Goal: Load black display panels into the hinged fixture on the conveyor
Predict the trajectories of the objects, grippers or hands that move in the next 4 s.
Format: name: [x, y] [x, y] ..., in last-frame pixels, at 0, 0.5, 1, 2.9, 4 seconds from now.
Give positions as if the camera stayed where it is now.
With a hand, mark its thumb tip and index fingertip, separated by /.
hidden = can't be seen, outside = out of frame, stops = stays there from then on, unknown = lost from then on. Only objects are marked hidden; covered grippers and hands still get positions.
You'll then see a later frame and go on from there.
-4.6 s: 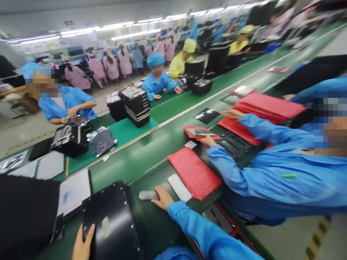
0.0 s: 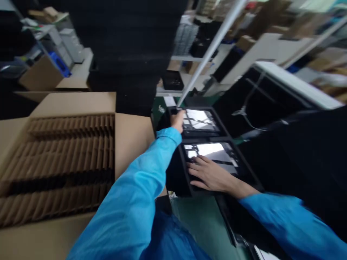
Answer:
black-framed silver-backed panel: hidden [199, 112] outside outside hidden
black-framed silver-backed panel: [213, 159] [210, 146] [206, 124] [110, 136] hidden

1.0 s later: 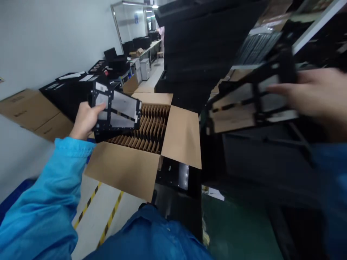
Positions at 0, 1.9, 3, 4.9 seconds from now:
black-framed silver-backed panel: [117, 110] [115, 127] hidden hidden
black-framed silver-backed panel: [250, 97] [166, 118] hidden hidden
left hand: [104, 105]/[103, 105] [110, 120]/[107, 124] [132, 132]/[134, 131] outside
right hand: [262, 88]/[265, 96] [165, 116]/[166, 115] [166, 121]/[168, 120] unknown

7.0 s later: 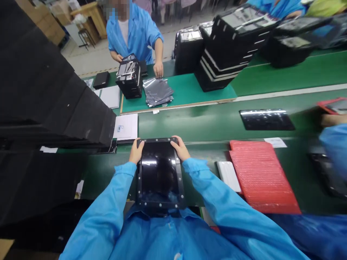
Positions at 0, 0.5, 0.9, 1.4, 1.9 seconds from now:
black hinged fixture with screws: [159, 174] [159, 170] [160, 171] [150, 168] [155, 176]
glossy black display panel: [159, 172] [159, 169] [160, 169] [148, 167] hidden
left hand: [142, 139]/[141, 136] [160, 205]/[164, 195] [157, 205]/[162, 194] [125, 173]/[126, 162] [170, 202]/[167, 176]
right hand: [170, 140]/[170, 135] [169, 141]/[169, 135] [159, 148]/[153, 148] [139, 170]/[137, 164] [166, 174]/[163, 170]

